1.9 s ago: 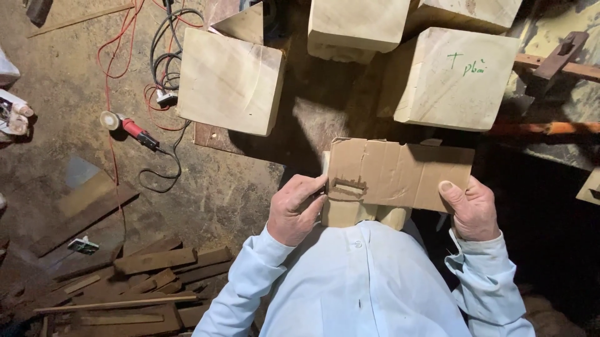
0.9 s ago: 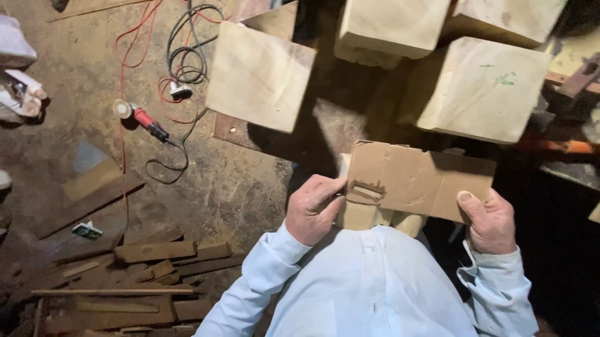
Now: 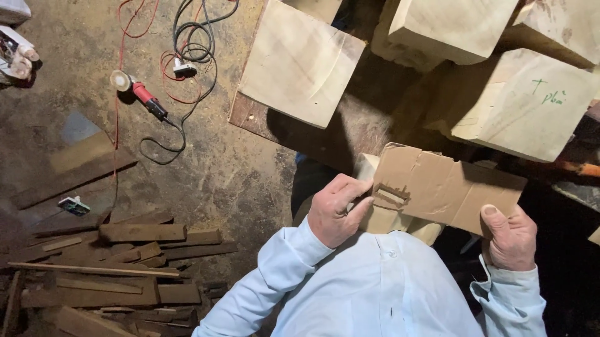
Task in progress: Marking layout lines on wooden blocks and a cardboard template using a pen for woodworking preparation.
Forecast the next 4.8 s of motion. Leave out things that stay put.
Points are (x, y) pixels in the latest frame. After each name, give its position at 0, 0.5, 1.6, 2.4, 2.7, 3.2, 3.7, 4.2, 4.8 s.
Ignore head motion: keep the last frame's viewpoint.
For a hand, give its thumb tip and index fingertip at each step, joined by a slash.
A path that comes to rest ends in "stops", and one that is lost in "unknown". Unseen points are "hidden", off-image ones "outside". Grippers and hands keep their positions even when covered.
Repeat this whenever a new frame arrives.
blue and white pen: (470, 244) (470, 243) (501, 237) (554, 277) (469, 225) (433, 202) (435, 202) (429, 201) (424, 201)
left hand: (370, 196)/(370, 183) (369, 193)/(375, 178) (371, 194)/(388, 188) (380, 199)/(389, 189) (385, 201)/(393, 188) (381, 201)/(389, 189) (382, 202)/(388, 187) (381, 203)/(379, 176) (372, 200)/(373, 190)
right hand: (486, 206)/(487, 193) (484, 206)/(480, 192) (502, 218)/(503, 207) (554, 284)/(520, 250) (452, 223)/(443, 213) (409, 210)/(411, 198) (408, 209)/(411, 198) (400, 209)/(408, 199) (395, 211)/(406, 195)

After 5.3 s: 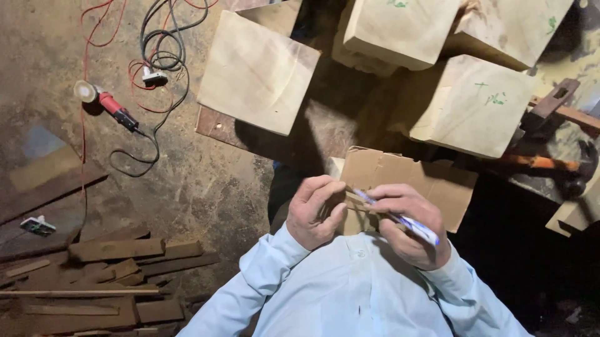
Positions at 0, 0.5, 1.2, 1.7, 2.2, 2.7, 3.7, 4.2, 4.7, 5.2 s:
blue and white pen: (396, 216) (383, 211) (379, 213) (393, 229) (395, 232) (382, 214) (395, 220) (428, 219) (388, 215) (384, 209)
left hand: (343, 203)/(342, 184) (345, 202)/(343, 182) (345, 203)/(344, 184) (347, 202)/(347, 188) (347, 202)/(347, 188) (347, 202)/(348, 187) (348, 203)/(349, 188) (349, 202)/(350, 188) (349, 202)/(352, 188) (344, 215)/(348, 204)
right hand: (377, 216)/(372, 203) (361, 208)/(359, 201) (360, 207)/(358, 202) (375, 218)/(371, 214) (379, 222)/(373, 216) (363, 208)/(358, 205) (379, 212)/(372, 211) (403, 209)/(398, 204) (373, 210)/(369, 204) (367, 206)/(364, 197)

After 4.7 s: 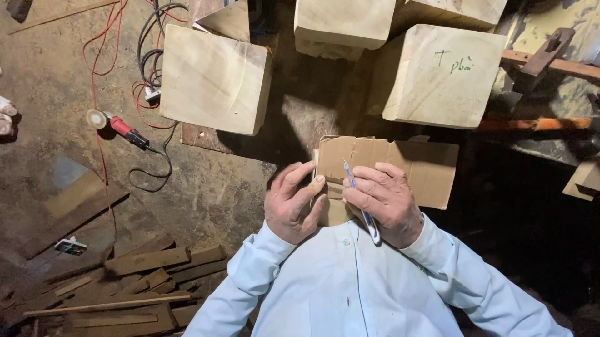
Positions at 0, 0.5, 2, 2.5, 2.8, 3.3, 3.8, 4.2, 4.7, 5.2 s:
blue and white pen: (362, 203) (357, 197) (377, 204) (369, 205) (369, 203) (369, 199) (366, 200) (366, 204) (370, 219) (370, 220)
left hand: (326, 194)/(326, 179) (318, 208)/(322, 196) (325, 188)/(327, 176) stops
right hand: (346, 199)/(342, 194) (341, 196)/(336, 188) (356, 201)/(353, 194) (352, 201)/(351, 198) (353, 198)/(351, 196) (352, 200)/(351, 198) (348, 199)/(346, 196) (348, 202)/(345, 195) (352, 210)/(349, 201) (350, 209)/(347, 201)

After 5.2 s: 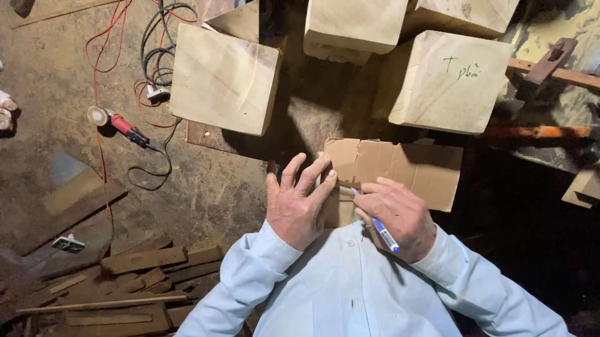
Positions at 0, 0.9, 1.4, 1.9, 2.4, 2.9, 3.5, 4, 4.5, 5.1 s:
brown cardboard template with slot: (391, 175) (391, 174) (391, 175) (391, 175) (391, 175) (390, 175) (391, 176) (391, 176) (459, 207) (506, 210)
blue and white pen: (375, 221) (371, 217) (361, 219) (364, 207) (376, 205) (373, 218) (356, 213) (468, 184) (577, 222) (599, 251)
carved pale wooden block: (354, 200) (354, 200) (354, 200) (354, 200) (354, 200) (354, 200) (354, 200) (354, 200) (354, 200) (377, 210)
left hand: (329, 191)/(333, 178) (326, 191)/(333, 177) (327, 192)/(333, 177) (328, 191)/(333, 177) (328, 191)/(333, 177) (329, 191)/(333, 177) (326, 192)/(333, 178) (313, 200)/(333, 176) (331, 227)/(312, 180) (343, 246)/(348, 184)
right hand: (356, 210)/(353, 202) (352, 208)/(347, 199) (343, 207)/(338, 199) (341, 203)/(334, 195) (361, 203)/(355, 198) (360, 207)/(357, 198) (342, 207)/(335, 195) (433, 182)/(466, 159) (525, 215)/(565, 208) (563, 236)/(599, 237)

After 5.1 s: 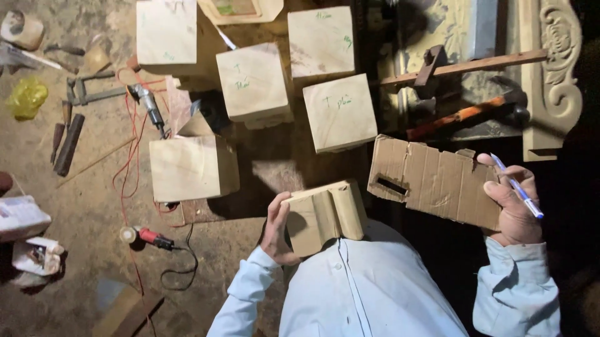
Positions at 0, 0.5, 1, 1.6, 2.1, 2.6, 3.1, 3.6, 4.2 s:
brown cardboard template with slot: (436, 183) (437, 190) (456, 196) (397, 255) (383, 266) (450, 217) (429, 227) (384, 235) (321, 204)
blue and white pen: (517, 186) (512, 200) (532, 211) (483, 247) (456, 276) (530, 226) (505, 237) (456, 246) (392, 194)
carved pale wooden block: (324, 217) (286, 197) (274, 193) (274, 193) (274, 193) (334, 195) (300, 200) (287, 202) (273, 208)
left hand: (308, 256)/(286, 203) (285, 226)/(293, 169) (325, 236)/(303, 183) (346, 270)/(344, 272) (318, 290)/(316, 238) (319, 237)/(303, 174) (278, 248)/(256, 192) (276, 249)/(258, 196) (253, 218)/(253, 204)
right hand: (487, 186)/(508, 175) (483, 193)/(501, 191) (505, 207)/(527, 201) (459, 246)/(470, 238) (441, 264)/(431, 260) (510, 216)/(503, 212) (488, 228)/(485, 223) (439, 236)/(440, 230) (373, 186)/(371, 181)

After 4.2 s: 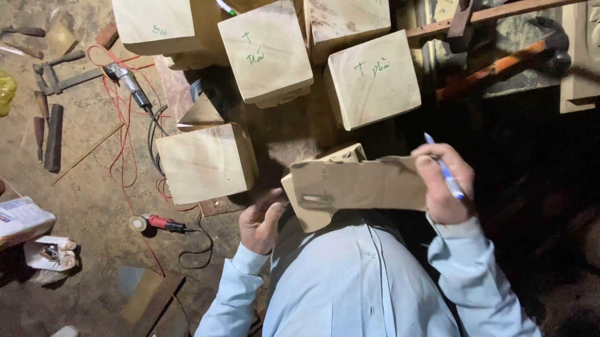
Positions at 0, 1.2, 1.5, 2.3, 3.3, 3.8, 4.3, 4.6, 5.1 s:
brown cardboard template with slot: (361, 184) (345, 170) (338, 178) (342, 176) stops
blue and white pen: (444, 168) (402, 199) (395, 208) (401, 208) stops
left hand: (284, 205)/(281, 191) (291, 198)/(290, 193) (285, 206)/(283, 203) (291, 195)/(286, 195) (285, 192)/(282, 187) (283, 197)/(278, 187) stops
right hand: (421, 160)/(418, 154) (376, 189)/(384, 186) (368, 197)/(376, 193) (374, 185)/(379, 187) stops

